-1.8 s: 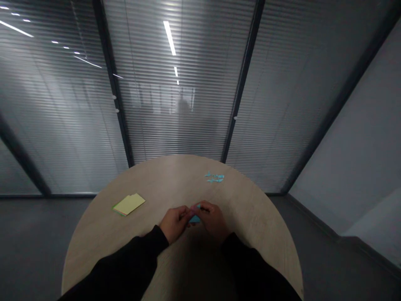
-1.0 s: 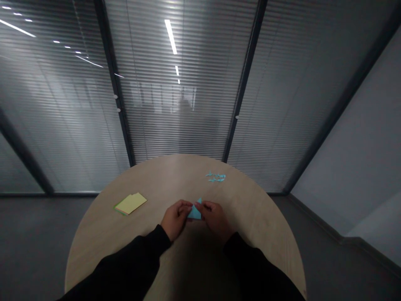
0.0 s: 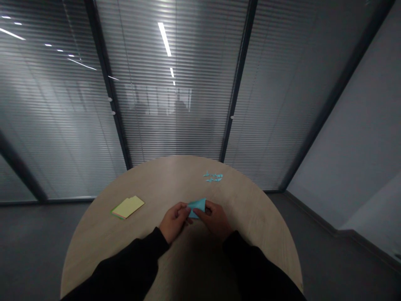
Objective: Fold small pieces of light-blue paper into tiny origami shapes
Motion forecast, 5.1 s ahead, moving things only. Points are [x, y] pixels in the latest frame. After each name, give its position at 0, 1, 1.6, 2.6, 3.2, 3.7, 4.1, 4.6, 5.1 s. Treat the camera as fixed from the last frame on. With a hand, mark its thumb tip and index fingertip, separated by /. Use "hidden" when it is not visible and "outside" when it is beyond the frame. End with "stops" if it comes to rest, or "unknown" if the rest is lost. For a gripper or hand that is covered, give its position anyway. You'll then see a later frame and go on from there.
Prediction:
light-blue paper square: [197, 208] [193, 208] [194, 211] [194, 214] [194, 214] [197, 216] [197, 216] [192, 213] [192, 213]
left hand: [192, 208]/[192, 211] [190, 209]/[190, 207] [193, 211]/[191, 213] [192, 209]/[191, 213] [192, 208]/[192, 212] [195, 213]/[196, 214] [196, 216]/[195, 214] [189, 205]/[186, 201] [187, 204]/[184, 203]
right hand: [194, 210]/[197, 214] [200, 211]/[201, 213] [195, 213]/[196, 204] [194, 210]/[195, 209] [195, 210]/[195, 209] [197, 208]/[198, 211] stops

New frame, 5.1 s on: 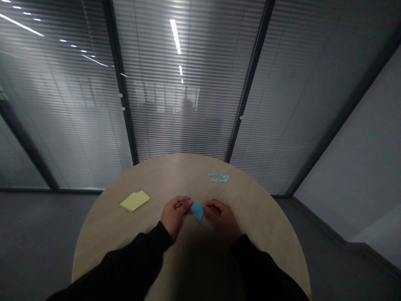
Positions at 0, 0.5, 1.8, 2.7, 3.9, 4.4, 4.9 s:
light-blue paper square: [197, 212] [198, 211] [196, 214] [200, 204] [202, 203] [197, 205] [194, 206]
left hand: [193, 202]/[190, 200] [191, 200]/[191, 202] [196, 204]/[196, 206] [203, 213]/[199, 219] [200, 213]/[198, 222] [197, 203]/[195, 209] [194, 200]/[194, 207]

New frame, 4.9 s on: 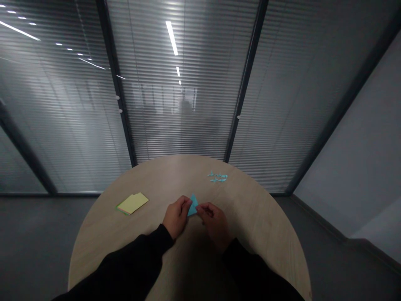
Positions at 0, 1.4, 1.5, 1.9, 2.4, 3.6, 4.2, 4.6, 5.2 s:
right hand: [197, 207]/[197, 211] [195, 208]/[196, 208] [195, 208]/[196, 209] [195, 207]/[195, 212] [198, 206]/[197, 212] [196, 212]/[197, 219] [198, 212]/[199, 219] [198, 212]/[199, 218] [195, 207]/[196, 210]

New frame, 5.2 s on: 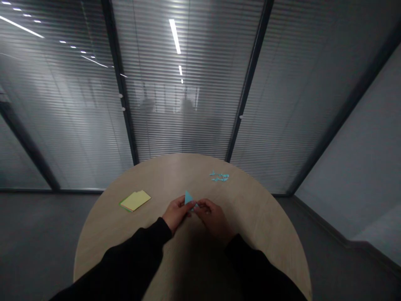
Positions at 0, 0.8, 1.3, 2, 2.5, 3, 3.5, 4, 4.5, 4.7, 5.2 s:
light-blue paper square: [189, 201] [193, 205] [192, 208] [197, 204] [197, 203] [197, 200] [197, 203] [197, 207] stops
left hand: [195, 201]/[193, 204] [192, 200]/[190, 204] [192, 203]/[188, 211] [195, 203]/[190, 203] [192, 201]/[187, 203] [194, 209]/[194, 199] [198, 209]/[192, 197] [196, 208]/[195, 204] stops
right hand: [196, 206]/[197, 208] [191, 214]/[197, 202] [189, 217]/[192, 209] [204, 202]/[208, 200] [206, 205]/[201, 203] [202, 207]/[199, 207] [200, 207]/[204, 196] [199, 206]/[203, 214] stops

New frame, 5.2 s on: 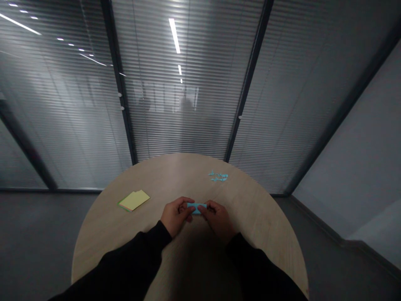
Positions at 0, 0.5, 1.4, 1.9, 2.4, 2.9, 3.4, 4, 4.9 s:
left hand: [196, 208]/[194, 204] [194, 204]/[189, 195] [199, 208]/[197, 213] [198, 208]/[196, 212] [196, 204]/[196, 205] [196, 204]/[195, 206] [194, 202]/[194, 208] [193, 201]/[194, 206] [194, 207]/[194, 212]
right hand: [200, 206]/[203, 214] [199, 207]/[200, 213] [200, 205]/[199, 207] [200, 204]/[200, 207] [199, 205]/[198, 209] [199, 205]/[198, 209] [201, 201]/[200, 207] [202, 200]/[200, 204] [196, 208]/[195, 209]

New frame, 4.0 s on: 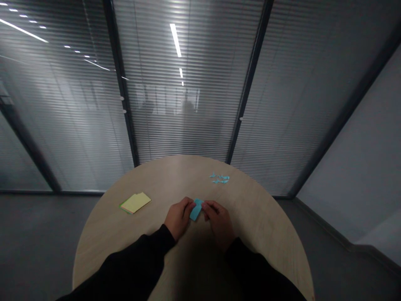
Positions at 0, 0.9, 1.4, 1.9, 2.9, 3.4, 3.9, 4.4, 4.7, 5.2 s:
light-blue paper square: [196, 210] [198, 213] [200, 214] [195, 209] [198, 212] [211, 205] [197, 209] [199, 214] [198, 216] [195, 206]
left hand: [194, 203]/[195, 208] [195, 209]/[195, 214] [196, 211]/[196, 215] [190, 206]/[190, 212] [194, 209]/[194, 215] [185, 199]/[186, 203] [196, 216]/[198, 205] [195, 211]/[197, 211] [192, 216]/[196, 210] [193, 203]/[192, 213]
right hand: [203, 202]/[201, 206] [197, 210]/[196, 212] [199, 211]/[199, 213] [219, 194]/[216, 198] [202, 207]/[201, 210] [215, 198]/[214, 203] [201, 207]/[202, 213] [200, 210]/[207, 215] [198, 216]/[208, 219] [202, 208]/[208, 208]

